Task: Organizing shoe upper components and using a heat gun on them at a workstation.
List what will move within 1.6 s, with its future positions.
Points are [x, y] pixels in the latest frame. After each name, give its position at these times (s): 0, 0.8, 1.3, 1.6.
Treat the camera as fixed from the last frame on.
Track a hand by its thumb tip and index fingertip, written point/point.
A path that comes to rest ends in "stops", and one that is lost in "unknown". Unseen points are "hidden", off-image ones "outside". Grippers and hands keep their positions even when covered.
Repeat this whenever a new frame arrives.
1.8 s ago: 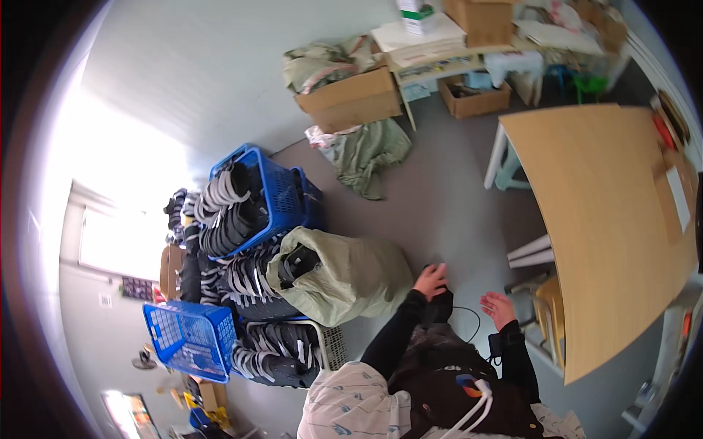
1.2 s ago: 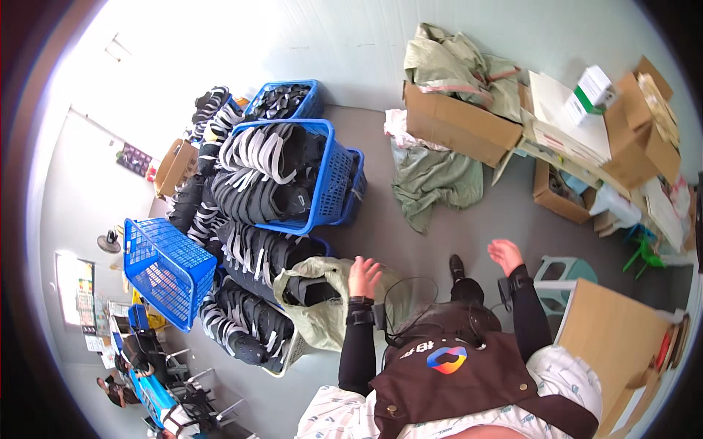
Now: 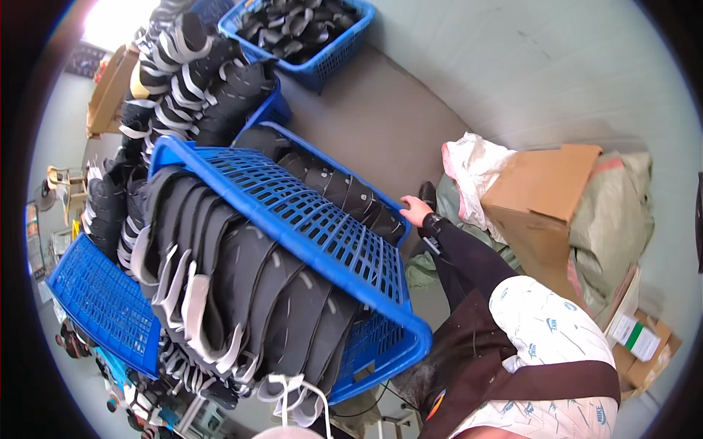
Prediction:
blue basket of black shoe uppers with white trim: [258, 280] [264, 252] [247, 235] [240, 234]
blue basket of black shoe uppers: [324, 189] [322, 186] [319, 160] [297, 186]
left hand: [277, 386]/[262, 386] [285, 356]/[276, 355] [264, 330]/[260, 327] [239, 324]/[237, 320]
right hand: [400, 207]/[402, 195] [356, 180]/[361, 186] [369, 159]/[372, 161] [327, 215]/[336, 206]

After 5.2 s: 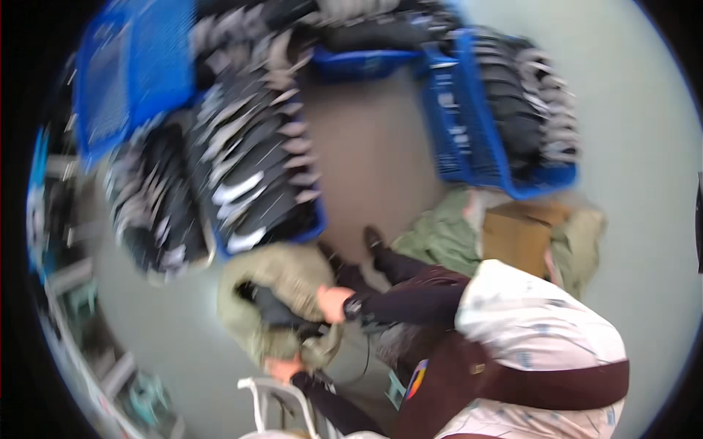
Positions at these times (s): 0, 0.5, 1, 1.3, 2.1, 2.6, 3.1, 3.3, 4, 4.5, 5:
green woven sack of black shoe parts: [280, 305] [278, 309] [318, 309] [314, 308] [479, 283] [471, 282] [472, 273] stops
blue basket of black shoe uppers with white trim: [258, 162] [258, 162] [258, 162] [258, 162] [258, 162] [258, 162] [258, 162] [258, 162] [249, 172] [279, 182] [350, 164]
left hand: [298, 355]/[265, 359] [244, 364]/[244, 361] [284, 362]/[282, 353] [276, 348]/[268, 342] [465, 296]/[464, 287] [475, 300]/[470, 294] [482, 308]/[477, 283] [411, 294]/[394, 273] [226, 269]/[223, 269] [254, 281]/[242, 280] [318, 259]/[301, 254]
right hand: [327, 313]/[323, 289] [339, 308]/[331, 298] [383, 321]/[379, 313] [394, 318]/[391, 311] [520, 312]/[518, 309] [515, 305]/[515, 303] [512, 313]/[522, 308] [459, 298]/[465, 292] [319, 226]/[326, 220] [347, 243]/[352, 241] [411, 228]/[416, 226]

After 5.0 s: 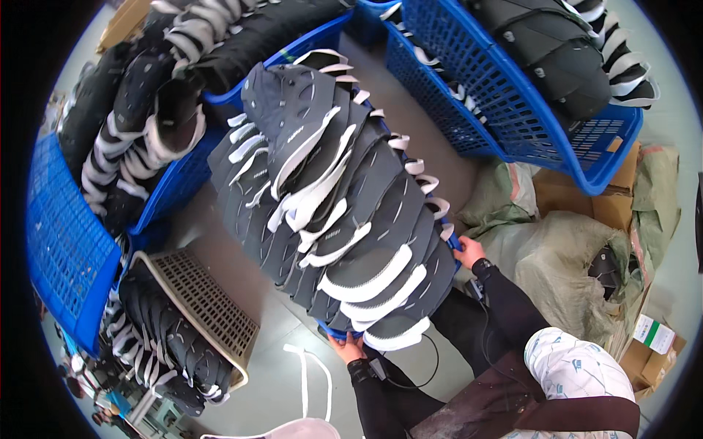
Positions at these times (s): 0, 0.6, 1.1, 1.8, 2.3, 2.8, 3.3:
blue basket of black shoe uppers with white trim: [335, 203] [380, 120] stops
beige basket of black shoe uppers: [178, 327] [178, 327] [178, 327] [180, 337] [158, 341] [151, 359] [151, 359]
empty blue plastic basket: [68, 241] [68, 241] [68, 241] [68, 241] [68, 241] [112, 352] [107, 365]
left hand: [350, 329]/[329, 328] [376, 288]/[359, 287] [256, 402]/[262, 397] [226, 391]/[230, 385] [208, 391]/[213, 383] [156, 401]/[158, 397] [148, 425]/[146, 415]
right hand: [453, 248]/[458, 241] [467, 256]/[466, 251] [267, 352]/[269, 338] [262, 365]/[265, 359] [262, 384]/[261, 376] outside outside

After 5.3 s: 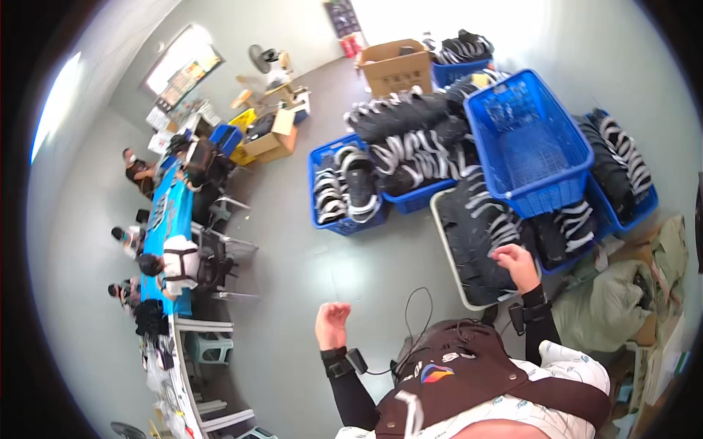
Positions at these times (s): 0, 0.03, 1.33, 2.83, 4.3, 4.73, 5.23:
left hand: [333, 306]/[340, 310] [317, 310]/[324, 315] [196, 178]/[199, 190] [276, 50]/[276, 53] [283, 25]/[285, 26] [263, 35]/[265, 36] [242, 51]/[243, 51]
right hand: [505, 254]/[502, 250] [489, 255]/[485, 251] [194, 175]/[195, 179] [272, 46]/[273, 48] [281, 24]/[282, 25] [261, 34]/[262, 34] [239, 48]/[240, 48]

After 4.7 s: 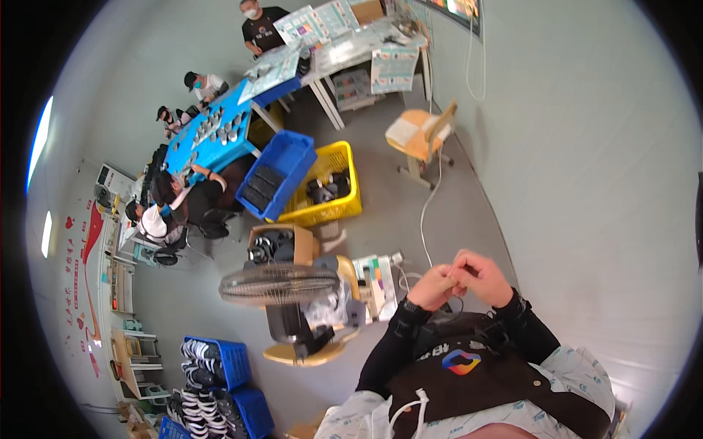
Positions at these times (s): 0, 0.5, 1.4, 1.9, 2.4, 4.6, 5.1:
left hand: [462, 270]/[464, 280] [410, 157]/[413, 160] [317, 79]/[321, 83] [287, 80]/[290, 81] [303, 110]/[306, 113] [308, 3]/[311, 4] [309, 79]/[309, 81]
right hand: [457, 267]/[461, 274] [395, 145]/[401, 151] [311, 70]/[312, 73] [295, 65]/[294, 66] [302, 58]/[302, 60] unknown

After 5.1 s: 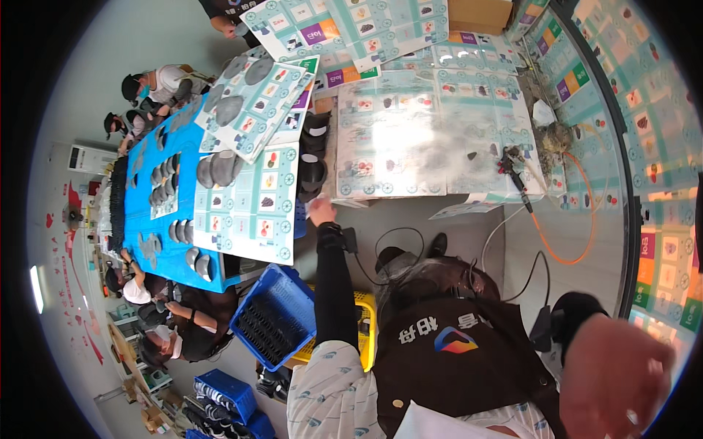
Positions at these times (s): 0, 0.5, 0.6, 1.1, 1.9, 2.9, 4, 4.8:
stack of black shoe caps with white patch: [311, 176] [317, 172] [316, 174] [427, 170] [398, 202] [407, 176] [354, 320] [351, 330]
black gun tool with orange hose: [510, 166] [510, 166] [510, 166] [510, 166] [508, 163] [510, 149] [484, 147] hidden
left hand: [321, 193]/[321, 196] [317, 180]/[315, 192] [315, 183]/[312, 195] [424, 195]/[422, 185] [384, 201]/[377, 202] [399, 182]/[391, 178] [351, 323]/[345, 321] [351, 332]/[346, 330]

